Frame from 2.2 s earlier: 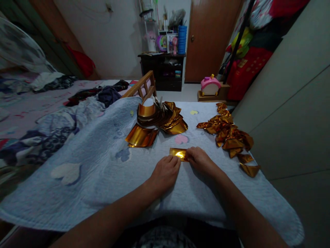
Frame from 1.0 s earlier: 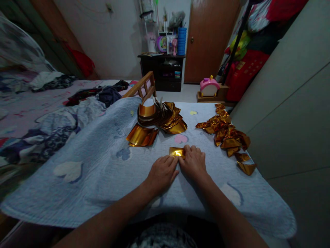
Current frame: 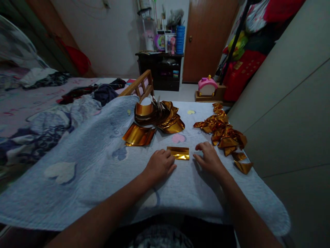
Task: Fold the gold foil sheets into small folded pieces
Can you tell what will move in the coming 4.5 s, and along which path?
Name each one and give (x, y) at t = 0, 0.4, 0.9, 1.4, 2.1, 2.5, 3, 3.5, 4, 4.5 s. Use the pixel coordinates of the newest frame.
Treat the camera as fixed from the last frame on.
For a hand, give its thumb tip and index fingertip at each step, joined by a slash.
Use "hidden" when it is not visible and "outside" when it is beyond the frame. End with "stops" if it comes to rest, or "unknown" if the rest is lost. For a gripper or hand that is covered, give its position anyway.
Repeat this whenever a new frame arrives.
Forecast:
small gold foil sheet with white backing: (178, 153) (178, 153) (176, 151) (178, 152) (177, 149) (179, 151) (180, 149) (182, 152) (184, 150) (179, 146)
left hand: (175, 166)/(173, 163) (176, 160)/(175, 157) (175, 153)/(176, 154) (173, 150)/(172, 151) (175, 147)/(172, 148) (176, 150)/(175, 149) (176, 148)/(175, 145) (176, 150)/(177, 149) (175, 153)/(176, 146) (173, 147)/(174, 146)
right hand: (195, 154)/(194, 151) (181, 157)/(180, 157) (176, 153)/(175, 154) (185, 148)/(182, 152) (183, 147)/(183, 147) (185, 145)/(184, 145) (185, 147)/(184, 140) (187, 145)/(188, 143) (190, 142)/(191, 141) (186, 146)/(186, 142)

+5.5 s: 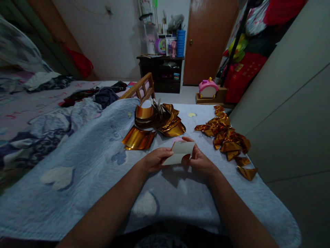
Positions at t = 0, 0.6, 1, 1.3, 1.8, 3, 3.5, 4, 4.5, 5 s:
small gold foil sheet with white backing: (179, 153) (181, 160) (182, 159) (179, 156) (181, 150) (174, 145) (177, 142) (179, 144) (177, 141) (180, 142)
left hand: (175, 154)/(179, 155) (180, 159)/(181, 161) (180, 158)/(181, 161) (182, 161)/(180, 154) (166, 145)/(176, 149) (168, 142)/(166, 141) (170, 144)/(166, 143) (174, 148)/(171, 145) (174, 146)/(172, 149) (175, 148)/(173, 150)
right hand: (183, 162)/(183, 140) (183, 167)/(182, 155) (182, 166)/(181, 149) (181, 160)/(181, 151) (181, 155)/(182, 146) (185, 152)/(181, 148) (184, 151)/(184, 148) (188, 146)/(188, 145) (186, 149)/(187, 148) (188, 147)/(188, 147)

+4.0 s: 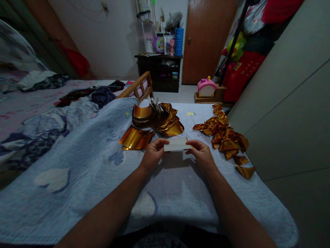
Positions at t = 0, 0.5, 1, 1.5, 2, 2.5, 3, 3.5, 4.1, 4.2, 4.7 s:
left hand: (172, 148)/(169, 144) (172, 145)/(170, 148) (173, 148)/(171, 149) (173, 151)/(172, 154) (174, 149)/(171, 153) (173, 149)/(171, 152) (176, 149)/(169, 146) (176, 151)/(170, 141) (176, 156)/(178, 147) stops
right hand: (186, 146)/(187, 144) (184, 149)/(185, 147) (186, 147)/(186, 147) (185, 148)/(186, 148) (183, 150)/(187, 147) (184, 148)/(183, 145) (184, 147)/(184, 150) (185, 148)/(187, 153) (184, 152)/(188, 158) stops

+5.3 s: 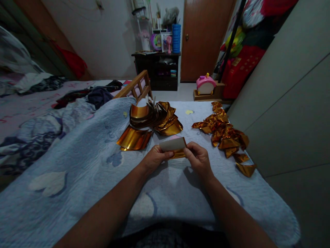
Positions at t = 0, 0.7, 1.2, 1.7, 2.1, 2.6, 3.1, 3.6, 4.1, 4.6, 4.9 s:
left hand: (175, 154)/(178, 147) (176, 151)/(175, 146) (172, 151)/(171, 144) (170, 153)/(173, 145) (177, 159)/(181, 156) (184, 170)/(182, 159) (184, 175)/(181, 158) (180, 176)/(178, 158) (171, 176)/(172, 160) (172, 176)/(172, 163) (171, 177)/(171, 163)
right hand: (185, 150)/(185, 154) (186, 146)/(187, 152) (186, 149)/(186, 153) (187, 151)/(187, 152) (186, 151)/(187, 152) (185, 150)/(184, 150) (182, 153)/(180, 154) (181, 153)/(180, 154) (174, 155)/(180, 153) (175, 156)/(180, 153) (179, 156)/(182, 153)

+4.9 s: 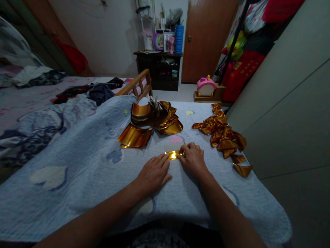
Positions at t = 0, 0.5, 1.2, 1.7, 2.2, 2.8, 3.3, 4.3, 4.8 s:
left hand: (170, 175)/(170, 162) (169, 176)/(170, 162) (176, 162)/(174, 157) (173, 155)/(174, 155) (169, 151)/(170, 153) (165, 157)/(171, 158) (169, 163)/(175, 164) (176, 160)/(174, 163) (176, 161)/(174, 163)
right hand: (179, 156)/(181, 152) (187, 154)/(186, 150) (186, 158)/(181, 153) (186, 156)/(181, 153) (183, 158)/(180, 158) (179, 164)/(177, 164) (178, 164)/(179, 165) (180, 160)/(181, 163) (180, 160)/(181, 163)

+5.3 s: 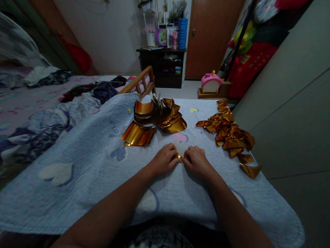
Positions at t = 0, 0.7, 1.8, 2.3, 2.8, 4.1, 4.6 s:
left hand: (180, 160)/(177, 162) (179, 158)/(177, 161) (179, 160)/(182, 159) (179, 161)/(182, 159) (179, 161)/(183, 159) (178, 160)/(182, 157) (181, 156)/(181, 156)
right hand: (183, 158)/(185, 161) (183, 158)/(185, 161) (183, 158)/(185, 160) (182, 158)/(185, 155) (185, 159)/(182, 151) (187, 156)/(183, 158) (186, 155)/(182, 157)

